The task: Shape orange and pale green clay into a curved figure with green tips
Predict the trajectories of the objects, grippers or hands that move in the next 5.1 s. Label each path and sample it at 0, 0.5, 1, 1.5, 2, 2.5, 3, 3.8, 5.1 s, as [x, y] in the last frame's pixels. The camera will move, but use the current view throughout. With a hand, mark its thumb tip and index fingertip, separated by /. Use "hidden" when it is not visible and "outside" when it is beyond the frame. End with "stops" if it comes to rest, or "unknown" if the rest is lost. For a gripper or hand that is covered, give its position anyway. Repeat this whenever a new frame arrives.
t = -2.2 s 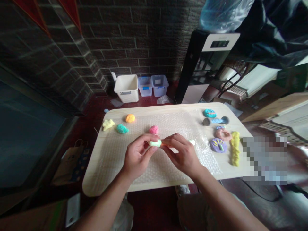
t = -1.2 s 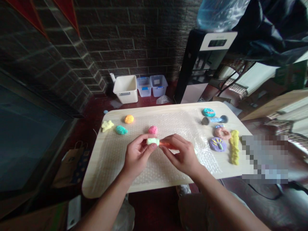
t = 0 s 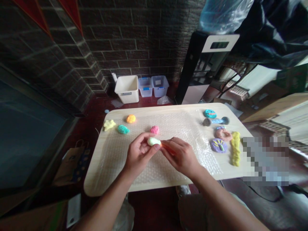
orange clay stick with pale green tips: [165, 146] [162, 150] [152, 155] [141, 154] [142, 149] [140, 151] [145, 148] [137, 153] [134, 149]
left hand: [159, 144]/[156, 137] [166, 150]/[168, 150] [158, 146]/[160, 153] [144, 137]/[152, 142] [143, 132]/[150, 137] [142, 130]/[143, 141] [147, 135]/[150, 133] [144, 132]/[137, 149] [140, 130]/[132, 149]
right hand: [162, 149]/[159, 146] [167, 133]/[163, 137] [155, 142]/[153, 142] [160, 137]/[153, 141] [161, 136]/[153, 139] [162, 135]/[154, 138] [162, 135]/[154, 137] [161, 136]/[154, 138] [138, 164]/[142, 163]

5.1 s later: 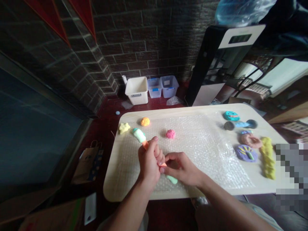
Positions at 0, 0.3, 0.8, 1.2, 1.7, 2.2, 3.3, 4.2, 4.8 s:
orange clay stick with pale green tips: [154, 156] [158, 148] [157, 154] [159, 149] [158, 149] [149, 148] [148, 146] [159, 136] [155, 139]
left hand: [160, 136]/[152, 156] [159, 134]/[158, 142] [161, 135]/[155, 150] [159, 134]/[157, 143] [160, 135]/[160, 142] [152, 132]/[149, 146] [152, 130]/[151, 147] [174, 148]/[172, 144] [171, 147]/[170, 144]
right hand: [159, 173]/[162, 170] [162, 161]/[164, 163] [161, 165]/[165, 167] [162, 161]/[163, 167] [162, 162]/[164, 167] [163, 165]/[162, 166] [162, 166]/[162, 169] [178, 152]/[175, 161] [179, 149]/[179, 158]

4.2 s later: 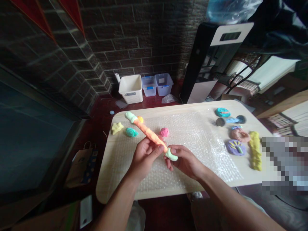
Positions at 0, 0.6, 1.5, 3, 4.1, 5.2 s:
orange clay stick with pale green tips: [151, 135] [147, 138] [148, 136] [148, 136] [151, 136] [158, 138]
left hand: [165, 146]/[164, 142] [163, 145]/[162, 142] [155, 138]/[155, 133] [165, 144]/[161, 139] [155, 136]/[157, 134] [158, 137]/[162, 140]
right hand: [170, 150]/[167, 159] [171, 147]/[171, 156] [167, 150]/[165, 153] [168, 148]/[166, 150] [166, 151]/[164, 145] [165, 150]/[163, 154]

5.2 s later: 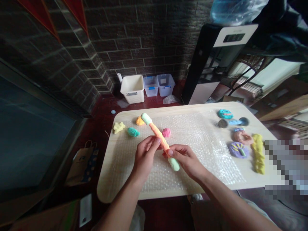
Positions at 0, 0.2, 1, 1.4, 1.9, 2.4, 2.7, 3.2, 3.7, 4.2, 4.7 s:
orange clay stick with pale green tips: [161, 139] [164, 145] [183, 139] [189, 140] [190, 139] [188, 137] [187, 138] [179, 144] [175, 144] [178, 143] [201, 144]
left hand: [161, 138]/[164, 141] [164, 139]/[165, 145] [155, 137]/[157, 141] [159, 145]/[159, 149] [184, 158]/[182, 157] [183, 157]/[180, 152] [181, 154]/[180, 151] [174, 153]/[173, 152] [169, 152]/[170, 148] [172, 154]/[172, 147] [156, 140]/[155, 137]
right hand: [167, 150]/[165, 155] [168, 151]/[164, 152] [185, 139]/[180, 134] [192, 138]/[188, 133] [193, 139]/[189, 133] [192, 138]/[188, 133] [187, 143]/[183, 137] [203, 128]/[195, 124] [189, 133]/[185, 130] [181, 141]/[176, 138] [202, 132]/[202, 134]

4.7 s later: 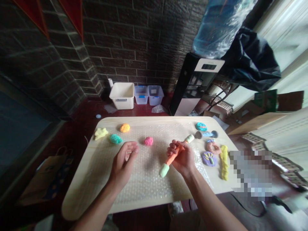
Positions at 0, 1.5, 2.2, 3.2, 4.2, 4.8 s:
orange clay stick with pale green tips: [176, 153] [175, 155] [175, 162] [167, 155] [166, 156] [175, 158]
left hand: [136, 148]/[136, 145] [148, 157]/[148, 160] [155, 161]/[154, 167] [152, 160]/[151, 166] stops
right hand: [178, 142]/[178, 143] [178, 142]/[179, 147] [174, 143]/[182, 154] [170, 143]/[171, 147] [162, 143]/[165, 148] [170, 142]/[177, 152]

